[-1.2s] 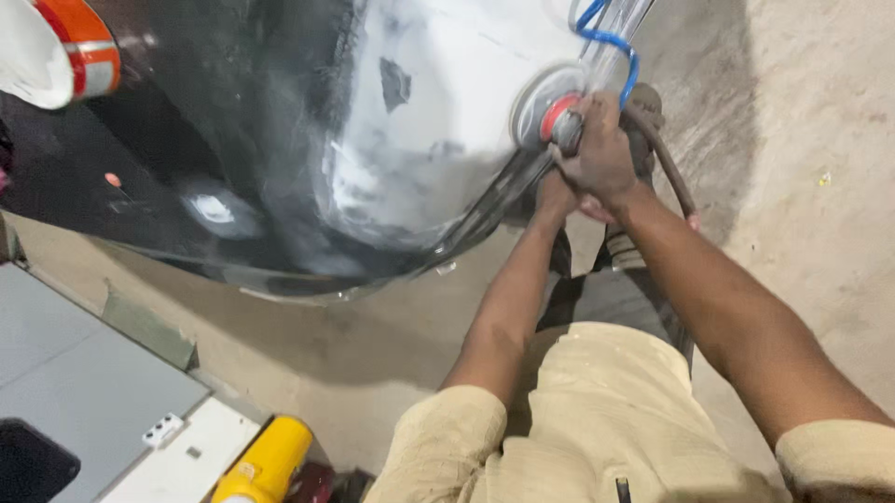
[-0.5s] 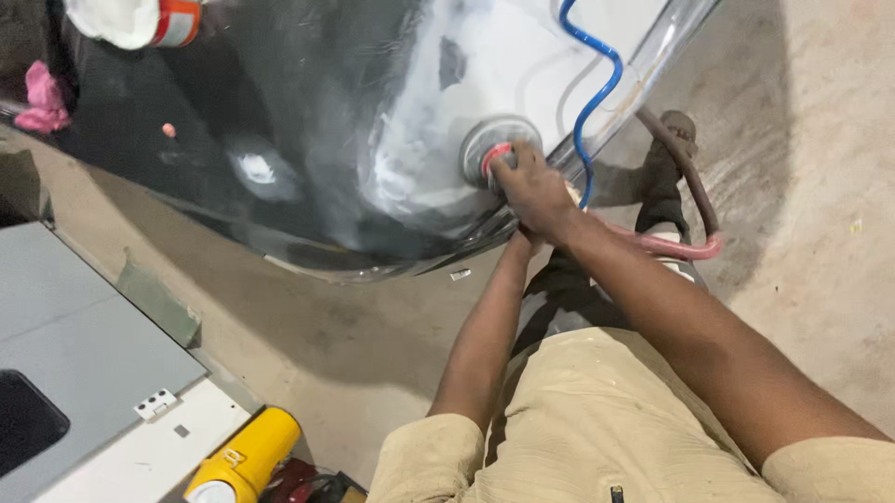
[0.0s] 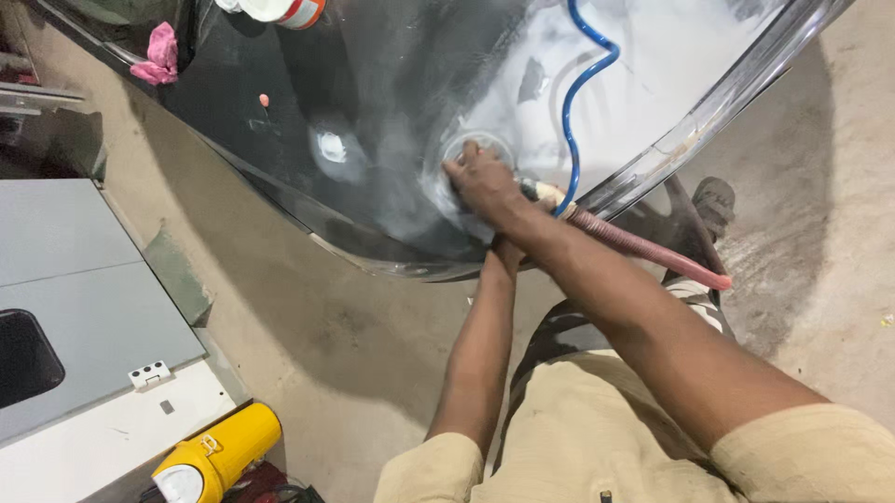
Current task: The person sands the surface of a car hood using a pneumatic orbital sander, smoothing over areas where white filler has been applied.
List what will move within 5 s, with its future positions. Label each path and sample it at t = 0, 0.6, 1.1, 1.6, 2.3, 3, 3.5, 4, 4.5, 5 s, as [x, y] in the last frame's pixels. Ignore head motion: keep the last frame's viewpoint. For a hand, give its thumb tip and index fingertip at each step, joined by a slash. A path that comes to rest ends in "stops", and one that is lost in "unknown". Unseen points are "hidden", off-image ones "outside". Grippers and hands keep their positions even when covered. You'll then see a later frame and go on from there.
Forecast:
pneumatic orbital sander: [478, 175] [527, 85] [509, 133] [488, 134] [565, 47] [567, 4] [793, 33] outside outside outside
left hand: [546, 208]/[548, 191] [583, 164]/[591, 156] [570, 164]/[570, 153] [574, 170]/[576, 159] [657, 115]/[649, 119] [690, 79]/[697, 65] [529, 39]/[480, 14] [652, 123]/[616, 100] [559, 68]/[506, 66] [549, 93]/[501, 101]
right hand: [463, 178]/[445, 159] [512, 98]/[497, 60] [476, 136]/[459, 124] [462, 134]/[449, 116] [541, 69]/[544, 14] [549, 30]/outside [845, 29]/[782, 22] outside outside outside

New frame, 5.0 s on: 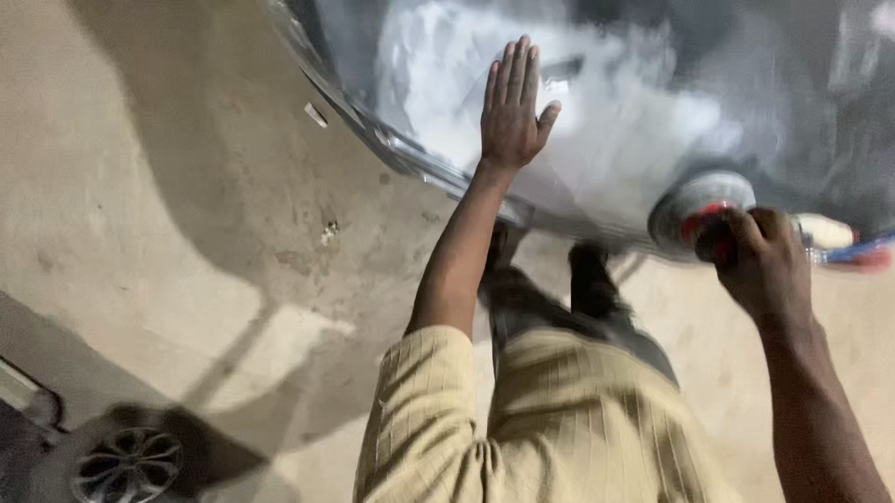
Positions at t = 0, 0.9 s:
pneumatic orbital sander: [715, 226] [742, 173]
left hand: [558, 114]/[535, 65] [531, 86]/[483, 56]
right hand: [719, 250]/[725, 222] [751, 199]/[752, 161]

